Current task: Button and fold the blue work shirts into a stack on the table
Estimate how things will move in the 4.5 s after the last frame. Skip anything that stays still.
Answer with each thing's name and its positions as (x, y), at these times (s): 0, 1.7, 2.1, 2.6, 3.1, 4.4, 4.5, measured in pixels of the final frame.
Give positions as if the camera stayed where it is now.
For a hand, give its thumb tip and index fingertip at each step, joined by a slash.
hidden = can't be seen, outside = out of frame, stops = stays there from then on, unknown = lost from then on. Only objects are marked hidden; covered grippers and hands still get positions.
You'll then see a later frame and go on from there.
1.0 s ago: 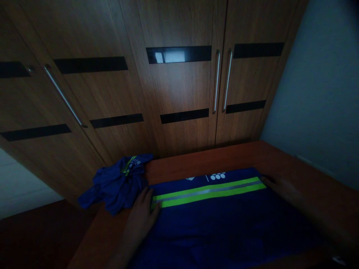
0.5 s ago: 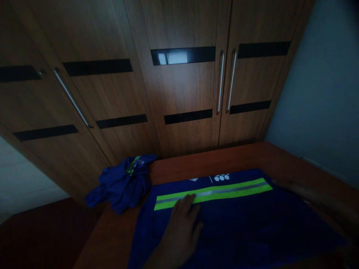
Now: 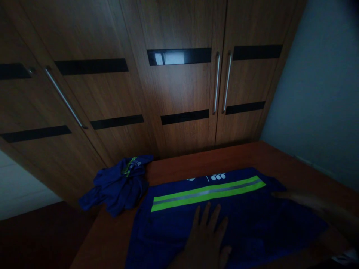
blue work shirt with white ANJI logo: (224, 220) (222, 211) (207, 210) (197, 220) (199, 222) stops
left hand: (232, 259)/(230, 220) outside/(261, 243) (163, 217)/(183, 218) (173, 239)/(179, 233) unknown
right hand: (271, 186)/(261, 188) (226, 167)/(221, 162) (172, 228)/(174, 203) (212, 227)/(204, 206) (212, 231)/(204, 210) (205, 205)/(203, 188) (207, 211)/(206, 193)

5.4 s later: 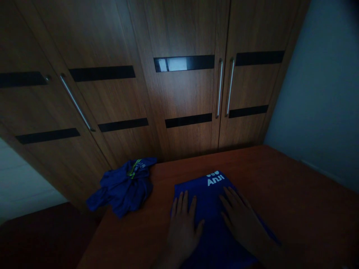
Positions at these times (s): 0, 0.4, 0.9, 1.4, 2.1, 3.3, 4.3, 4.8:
blue work shirt with white ANJI logo: (213, 217) (216, 206) (238, 182) (250, 169) (253, 167) stops
blue work shirt with reflective chest stripes: (125, 187) (125, 187) (125, 187) (125, 187) (125, 187) (125, 187) (141, 188) (185, 195)
left hand: (201, 221)/(196, 198) (206, 234)/(207, 208) (235, 192)/(228, 177) (248, 178)/(241, 168) (253, 191)/(245, 178) (200, 197)/(207, 198) (144, 182)/(136, 175) (174, 188)/(174, 183)
right hand: (221, 215)/(217, 199) (214, 234)/(210, 209) (237, 192)/(234, 178) (250, 179)/(248, 168) (260, 185)/(255, 176) (203, 187)/(198, 189) (204, 188)/(197, 187) (205, 181)/(202, 176)

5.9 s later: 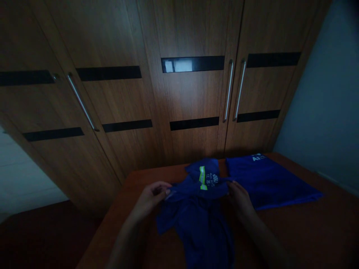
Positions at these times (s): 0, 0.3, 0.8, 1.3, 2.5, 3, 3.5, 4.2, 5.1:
blue work shirt with reflective chest stripes: (199, 213) (198, 214) (199, 214) (202, 214) (199, 210) (205, 218) (201, 213) (200, 215) (188, 226)
left hand: (171, 191)/(171, 189) (167, 192)/(167, 185) (162, 198)/(170, 193) (182, 195)/(183, 180) (167, 187)/(173, 178) (213, 202)/(216, 197) (185, 191)/(189, 182) (190, 193)/(194, 186) (171, 168)/(174, 163)
right hand: (227, 182)/(227, 184) (228, 182)/(225, 181) (229, 181)/(228, 175) (229, 193)/(231, 190) (217, 186)/(215, 186) (214, 194)/(211, 186) (212, 196)/(209, 186) (212, 193)/(214, 203) (200, 190)/(201, 192)

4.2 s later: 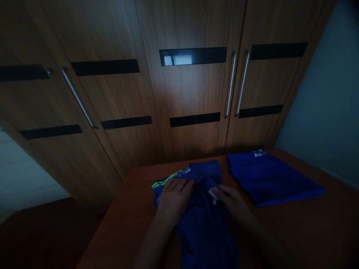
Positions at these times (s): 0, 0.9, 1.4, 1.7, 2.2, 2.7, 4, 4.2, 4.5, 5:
blue work shirt with reflective chest stripes: (201, 211) (189, 222) (193, 222) (196, 219) (199, 223) (198, 223) (205, 169) (198, 174) (193, 204) (190, 215)
left hand: (191, 190)/(195, 183) (171, 165)/(174, 160) (154, 193)/(157, 194) (158, 207)/(160, 204) (156, 198)/(155, 197) (153, 215)/(160, 207) unknown
right hand: (213, 189)/(215, 199) (200, 187)/(201, 189) (223, 177)/(218, 174) (224, 199)/(220, 189) (235, 194)/(239, 198) (241, 214)/(238, 210) unknown

